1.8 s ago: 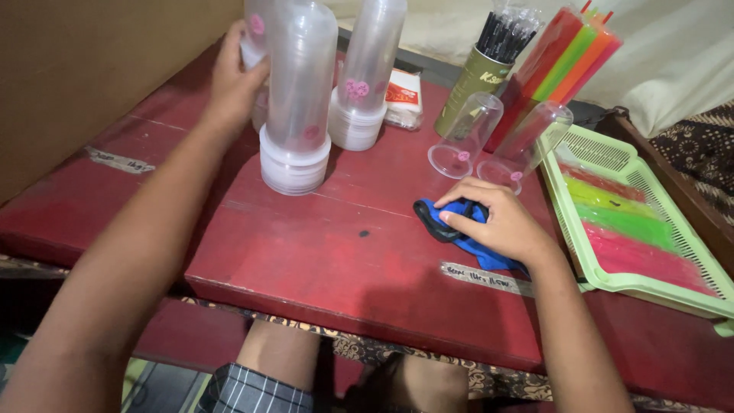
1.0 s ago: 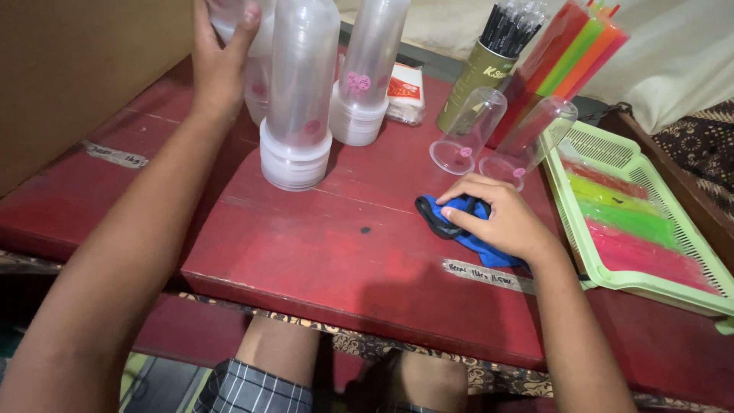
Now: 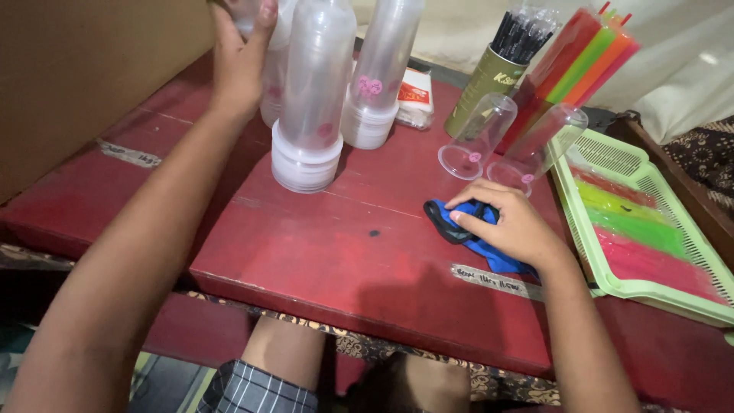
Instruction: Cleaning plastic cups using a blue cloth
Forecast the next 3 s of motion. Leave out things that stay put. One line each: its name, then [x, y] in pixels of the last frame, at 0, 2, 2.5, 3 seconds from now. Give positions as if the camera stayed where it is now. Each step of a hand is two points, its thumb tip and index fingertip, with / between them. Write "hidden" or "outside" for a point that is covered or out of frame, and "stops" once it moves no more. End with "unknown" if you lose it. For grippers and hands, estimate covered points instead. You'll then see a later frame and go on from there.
stack of clear plastic cups: [255, 14] hidden [548, 37] hidden
clear plastic cup with pink sticker: hidden hidden [526, 132] [521, 107]
right hand: [454, 216]/[448, 209] [522, 177]/[570, 131] [504, 175]/[535, 143] [510, 156]/[516, 141]

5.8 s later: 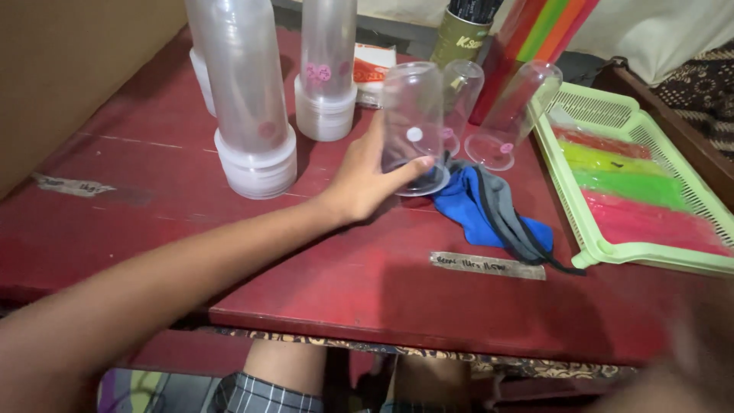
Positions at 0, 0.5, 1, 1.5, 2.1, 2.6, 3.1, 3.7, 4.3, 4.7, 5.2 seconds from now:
blue cloth with dark edging: [487, 212] [466, 215] [468, 191] [452, 193] [437, 207] [455, 199] [451, 196] [435, 205] [428, 215] [431, 213] [452, 196]
clear plastic cup with pink sticker: [414, 128] [389, 125] [401, 135] [406, 138] [401, 135] [404, 119] [416, 130] [418, 139] [419, 140] [418, 139] [418, 145]
left hand: [431, 164]/[405, 123] [409, 144]/[386, 130] [415, 152]/[381, 127] [412, 152]/[386, 127] [388, 127]/[384, 115] [402, 146]/[378, 108] [412, 154]/[394, 124] [413, 199]/[403, 131] [408, 210]/[405, 130] [420, 205]/[408, 128] [410, 209]/[408, 130]
right hand: [711, 273]/[679, 334] [419, 191]/[426, 157] [469, 137]/[470, 125] [457, 140]/[459, 125] [418, 171]/[406, 149] [462, 149]/[452, 137] [453, 154]/[450, 136] [427, 162]/[421, 148] [405, 191]/[401, 174] [412, 180]/[401, 167] [458, 146]/[450, 130]

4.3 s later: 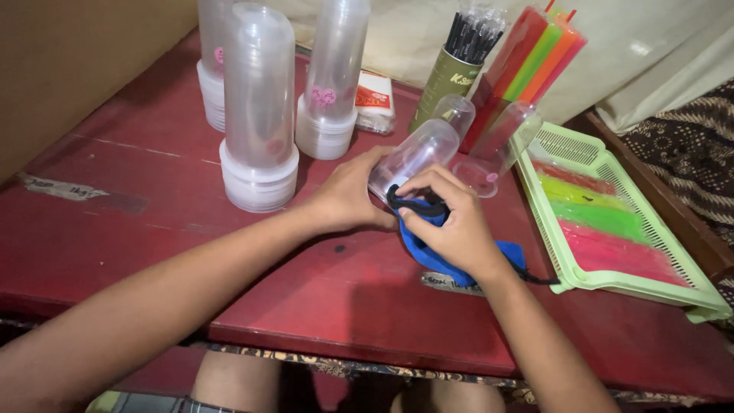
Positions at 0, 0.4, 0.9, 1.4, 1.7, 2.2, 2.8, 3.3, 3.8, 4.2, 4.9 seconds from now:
blue cloth with dark edging: [427, 235] [429, 234] [449, 218] [459, 217] [441, 222] [437, 229] [455, 218] [469, 212] [439, 213] [440, 218] [448, 210]
clear plastic cup with pink sticker: [414, 163] [413, 161] [414, 167] [418, 172] [411, 164] [414, 162] [417, 173] [425, 172] [408, 150] [413, 145] [417, 143]
left hand: [400, 228]/[400, 152] [412, 224]/[404, 151] [403, 227]/[404, 153] [413, 233]/[409, 152] [416, 224]/[398, 155] [417, 224]/[400, 152] [418, 230]/[408, 162] [416, 237]/[416, 155] [411, 210]/[389, 142] [412, 203]/[392, 135] [402, 178]/[398, 144]
right hand: [400, 210]/[398, 194] [408, 200]/[398, 187] [451, 171]/[445, 155] [465, 163]/[472, 146] [428, 186]/[425, 171] [405, 204]/[402, 195] [447, 168]/[443, 153] [483, 154]/[480, 134] [416, 187]/[412, 168] [422, 189]/[414, 168] [447, 168]/[448, 152]

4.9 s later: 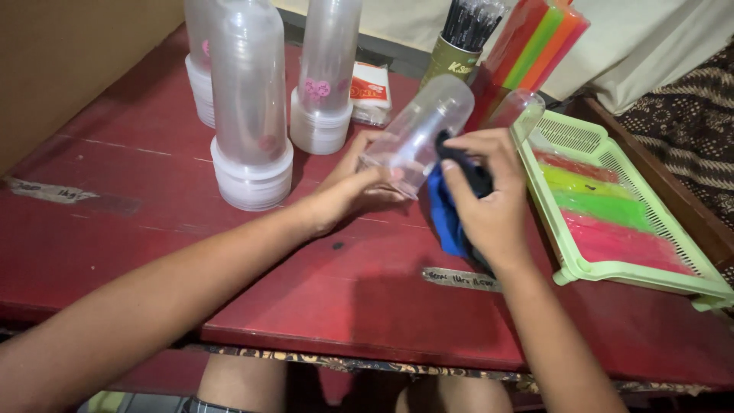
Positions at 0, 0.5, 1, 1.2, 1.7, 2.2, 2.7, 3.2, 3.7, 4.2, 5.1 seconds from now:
blue cloth with dark edging: [451, 204] [440, 214] [464, 203] [469, 201] [456, 207] [441, 218] [447, 218] [442, 221] [437, 223] [441, 218] [453, 208]
clear plastic cup with pink sticker: [417, 135] [414, 130] [423, 152] [424, 154] [416, 158] [413, 155] [417, 138] [416, 142] [427, 157] [415, 156] [402, 136]
left hand: [402, 172]/[397, 137] [399, 158]/[388, 137] [409, 176]/[403, 152] [408, 181]/[404, 154] [419, 216]/[397, 147] [414, 210]/[394, 136] [422, 199]/[388, 126] [418, 202]/[391, 126] [390, 215]/[409, 138] [402, 214]/[401, 137] [419, 174]/[386, 98]
right hand: [449, 160]/[449, 144] [421, 181]/[421, 160] [465, 154]/[474, 135] [484, 146]/[489, 125] [452, 160]/[446, 130] [411, 185]/[403, 161] [423, 181]/[409, 168] [414, 186]/[406, 170] [409, 191]/[402, 175] [413, 184]/[415, 158] [432, 183]/[443, 170]

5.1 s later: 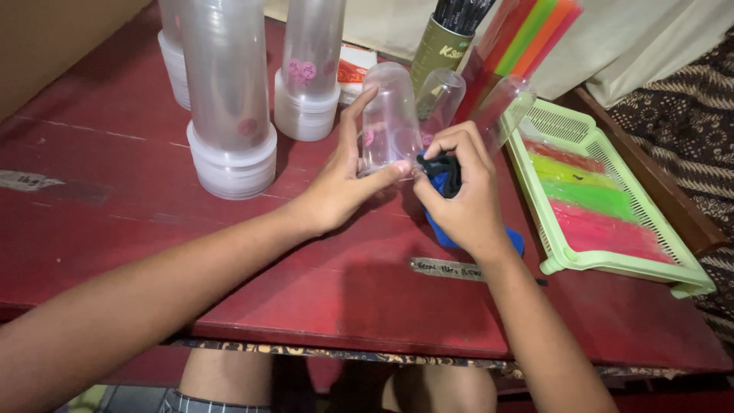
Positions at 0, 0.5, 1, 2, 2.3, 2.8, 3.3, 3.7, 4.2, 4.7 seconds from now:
blue cloth with dark edging: [442, 197] [441, 194] [433, 195] [433, 201] [427, 196] [440, 196] [430, 196] [425, 197] [437, 198] [426, 201]
clear plastic cup with pink sticker: [389, 122] [404, 110] [398, 99] [398, 99] [396, 98] [406, 95] [404, 95] [408, 98] [403, 85] [416, 104]
left hand: [406, 162]/[373, 82] [397, 149]/[364, 94] [405, 164]/[365, 78] [394, 149]/[372, 73] [402, 154]/[361, 73] [388, 143]/[391, 114] [398, 149]/[368, 108] [402, 149]/[365, 103] [394, 152]/[389, 125] [411, 163]/[373, 113]
right hand: [420, 171]/[432, 157] [439, 153]/[454, 149] [418, 169]/[427, 161] [422, 166]/[436, 168] [409, 176]/[413, 169] [431, 161]/[443, 162] [411, 171]/[421, 170] [405, 177]/[401, 169] [428, 160]/[425, 151] [407, 175]/[413, 167]

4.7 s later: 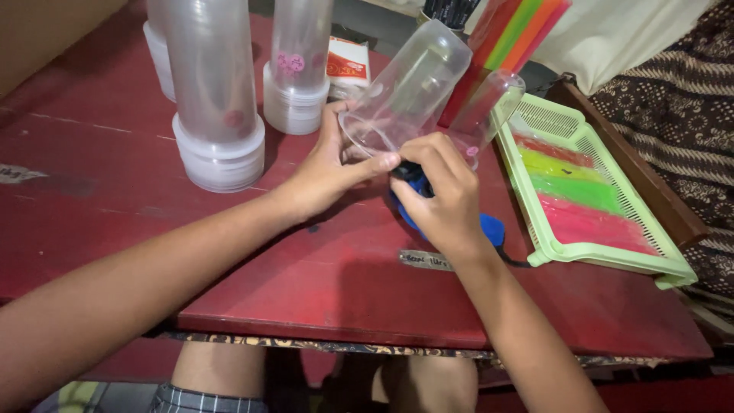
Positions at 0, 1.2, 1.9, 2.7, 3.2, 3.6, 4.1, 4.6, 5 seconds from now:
clear plastic cup with pink sticker: [404, 96] [372, 98] [408, 82] [408, 89] [414, 99] [413, 104] [403, 116] [404, 147] [405, 134]
left hand: [399, 154]/[362, 106] [393, 157]/[360, 113] [404, 159]/[368, 80] [393, 148]/[364, 83] [380, 142]/[370, 85] [394, 157]/[367, 85] [404, 174]/[381, 89] [381, 202]/[414, 129] [387, 193]/[382, 94]
right hand: [394, 167]/[400, 158] [403, 166]/[398, 165] [414, 157]/[410, 151] [401, 156]/[401, 147] [403, 157]/[414, 155] [394, 160]/[402, 163] [402, 153]/[411, 157] [413, 146]/[425, 144] [400, 156]/[404, 152]

